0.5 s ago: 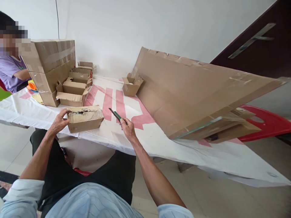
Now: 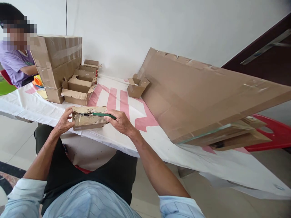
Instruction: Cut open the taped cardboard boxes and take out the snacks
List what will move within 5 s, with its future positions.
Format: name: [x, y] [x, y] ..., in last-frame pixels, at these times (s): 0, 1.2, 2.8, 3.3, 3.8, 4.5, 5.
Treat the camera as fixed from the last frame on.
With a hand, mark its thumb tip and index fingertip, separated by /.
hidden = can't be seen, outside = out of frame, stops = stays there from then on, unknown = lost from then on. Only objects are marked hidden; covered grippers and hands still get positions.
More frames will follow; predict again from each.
green utility knife: [103, 115] [86, 111] [117, 106] [116, 108] [116, 111] [128, 123] [133, 126]
left hand: [76, 122]/[79, 112] [78, 123]/[80, 113] [78, 121]/[80, 112] [78, 122]/[80, 113] [79, 121]/[81, 112] [80, 118]/[80, 107] [81, 118]/[79, 102]
right hand: [104, 117]/[102, 117] [91, 110]/[94, 112] [113, 106]/[113, 108] unknown

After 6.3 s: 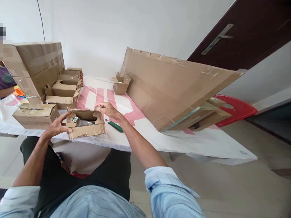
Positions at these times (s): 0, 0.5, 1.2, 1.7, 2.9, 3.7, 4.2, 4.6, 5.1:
scrap of clear packing tape: hidden [96, 109] [97, 112] [98, 114] [90, 115] [85, 128] [87, 130] hidden hidden
left hand: [73, 130]/[72, 112] [73, 132]/[73, 113] [73, 134]/[74, 118] [74, 133]/[74, 120] [73, 118]/[70, 113] [89, 129]/[85, 126] [88, 134]/[89, 133] [83, 144]/[85, 144] [79, 150]/[80, 156]
right hand: [94, 110]/[96, 110] [99, 112]/[95, 108] [96, 108]/[95, 112] [95, 112]/[95, 111] [98, 111]/[98, 110] [85, 125]/[84, 123] [84, 127]/[84, 129] [88, 140]/[75, 143] [78, 156]/[69, 166]

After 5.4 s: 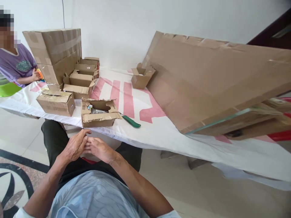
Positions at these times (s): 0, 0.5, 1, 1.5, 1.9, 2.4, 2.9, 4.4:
green and clear snack bag: [97, 111] [97, 111] [97, 111] [97, 111] [97, 111] [97, 111] [97, 111] [91, 110]
left hand: [87, 136]/[92, 133] [56, 129]/[59, 132] [21, 129]/[21, 128] [19, 128]/[23, 127] [36, 122]/[39, 122] [82, 112]/[84, 112] [94, 113]/[89, 117] [88, 119]/[86, 100]
right hand: [90, 139]/[80, 145] [87, 146]/[82, 145] [87, 145]/[84, 145] [87, 144]/[84, 145] [94, 138]/[91, 140] [109, 114]/[106, 114] [106, 117]/[102, 115] [94, 114]/[96, 113]

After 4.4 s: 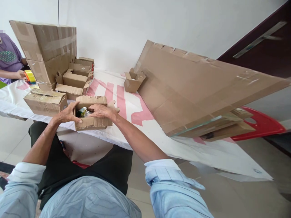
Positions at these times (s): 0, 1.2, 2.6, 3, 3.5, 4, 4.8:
green and clear snack bag: [85, 113] [95, 87] [91, 89] [91, 88] [95, 85] [87, 82] [56, 53]
left hand: [82, 122]/[80, 102] [80, 113]/[76, 98] [90, 98]/[86, 92] [89, 96]/[86, 90] [90, 101]/[89, 85] [83, 98]/[77, 85] [66, 76]/[51, 64]
right hand: [88, 117]/[90, 116] [108, 75]/[106, 80] [93, 93]/[96, 97] [92, 98]/[95, 97] [96, 101]/[100, 95] [89, 111]/[91, 98] [100, 124]/[100, 121]

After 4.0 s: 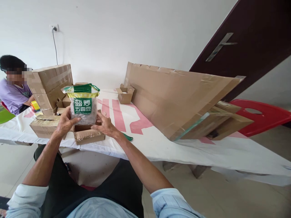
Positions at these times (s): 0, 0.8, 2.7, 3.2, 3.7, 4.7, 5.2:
small cardboard box with torn flaps: [89, 133] [97, 129] [101, 131] stops
green and clear snack bag: [83, 105] [59, 89] [117, 111] [117, 112] [117, 112] [115, 110] [104, 108]
open cardboard box with tabbed flaps: [64, 107] [64, 107] hidden [81, 98] [82, 96] [93, 89] [93, 89]
left hand: [81, 118]/[76, 108] [67, 103]/[55, 96] unknown
right hand: [89, 128]/[90, 117] [101, 140]/[100, 136] [113, 118]/[113, 118] [113, 118]/[113, 120] [113, 119]/[113, 120] [110, 118]/[110, 118] [110, 118]/[109, 116]

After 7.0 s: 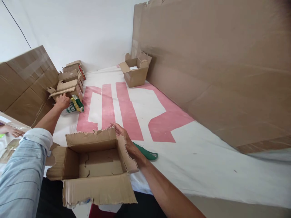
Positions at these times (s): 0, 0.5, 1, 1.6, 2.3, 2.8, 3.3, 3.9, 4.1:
small cardboard box with torn flaps: [95, 165] [92, 152] [88, 139] [66, 111] [63, 113] stops
green and clear snack bag: [74, 105] [80, 103] stops
small cardboard box sealed with glossy tape: [11, 151] [11, 151] [11, 151] [11, 151] [11, 151] [11, 151] [34, 160] [68, 172] [68, 175]
left hand: [73, 105]/[70, 104] [84, 131]/[81, 126] [76, 154]/[78, 153] [60, 118]/[60, 115] [58, 126]/[56, 113] [31, 134]/[31, 130] unknown

